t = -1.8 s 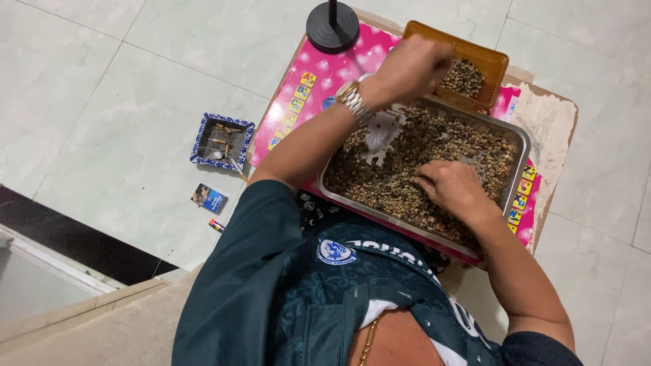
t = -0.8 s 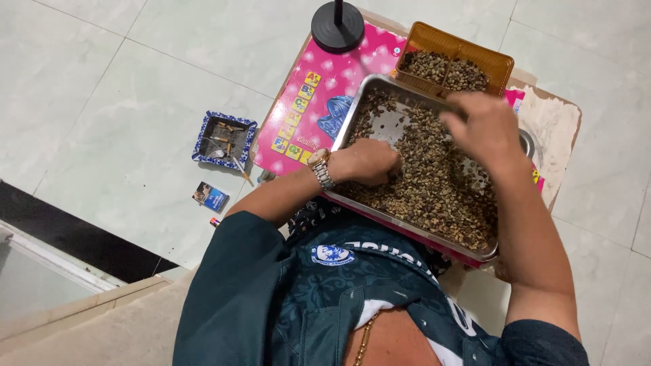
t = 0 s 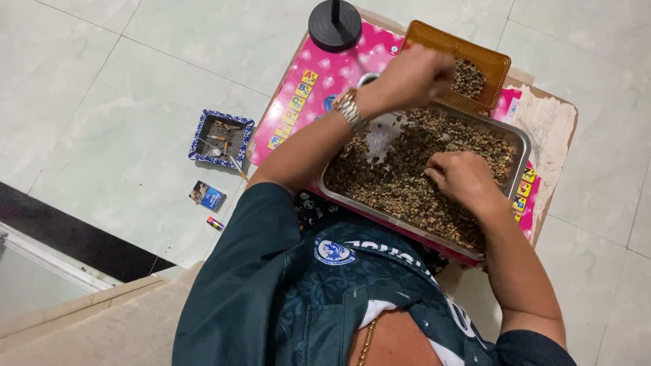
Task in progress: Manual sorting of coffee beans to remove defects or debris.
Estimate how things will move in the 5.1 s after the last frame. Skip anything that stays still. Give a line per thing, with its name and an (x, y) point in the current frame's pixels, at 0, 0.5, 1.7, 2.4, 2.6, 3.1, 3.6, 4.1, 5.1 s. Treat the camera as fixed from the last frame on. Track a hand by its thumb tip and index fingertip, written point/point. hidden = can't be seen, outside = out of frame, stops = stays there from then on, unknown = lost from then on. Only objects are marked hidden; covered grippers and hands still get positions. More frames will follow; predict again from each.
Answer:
lit white cigarette with orange filter: (239, 169) (239, 169) (239, 169) (238, 163) (236, 162) (233, 160) (53, 154) (270, 353) (334, 337)
left hand: (434, 77)/(438, 88) (320, 85)/(324, 83) (236, 171)/(231, 178) (235, 164)/(230, 171) (238, 166)/(235, 170) (230, 166)/(229, 164) (94, 175)/(37, 156) (348, 365)/outside (391, 162)/(385, 159)
right hand: (434, 173)/(433, 169) (436, 163)/(438, 162) (489, 150)/(492, 136) (428, 176)/(429, 168) (431, 176)/(430, 167) (436, 174)/(436, 166) (434, 170)/(436, 158) (429, 178)/(437, 156) (427, 165)/(431, 153)

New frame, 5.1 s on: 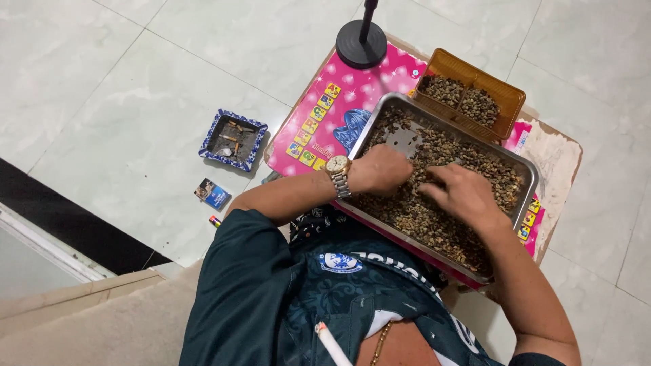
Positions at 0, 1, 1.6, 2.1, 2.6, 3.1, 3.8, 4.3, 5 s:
lit white cigarette with orange filter: (335, 348) (335, 348) (335, 348) (335, 348) (335, 348) (338, 332) (217, 212) (243, 173) hidden
left hand: (391, 179)/(385, 175) (461, 84)/(455, 90) (410, 191)/(407, 183) (403, 175)/(399, 176) (477, 72)/(480, 76) (377, 349)/(372, 342) (260, 248)/(267, 224) (247, 170)/(243, 168) (254, 176)/(251, 169)
right hand: (426, 186)/(430, 175) (434, 188)/(434, 186) (456, 143)/(464, 129) (433, 199)/(434, 197) (421, 206)/(428, 182) (437, 173)/(440, 173) (464, 162)/(475, 144) (441, 195)/(446, 183) (433, 193)/(437, 180)

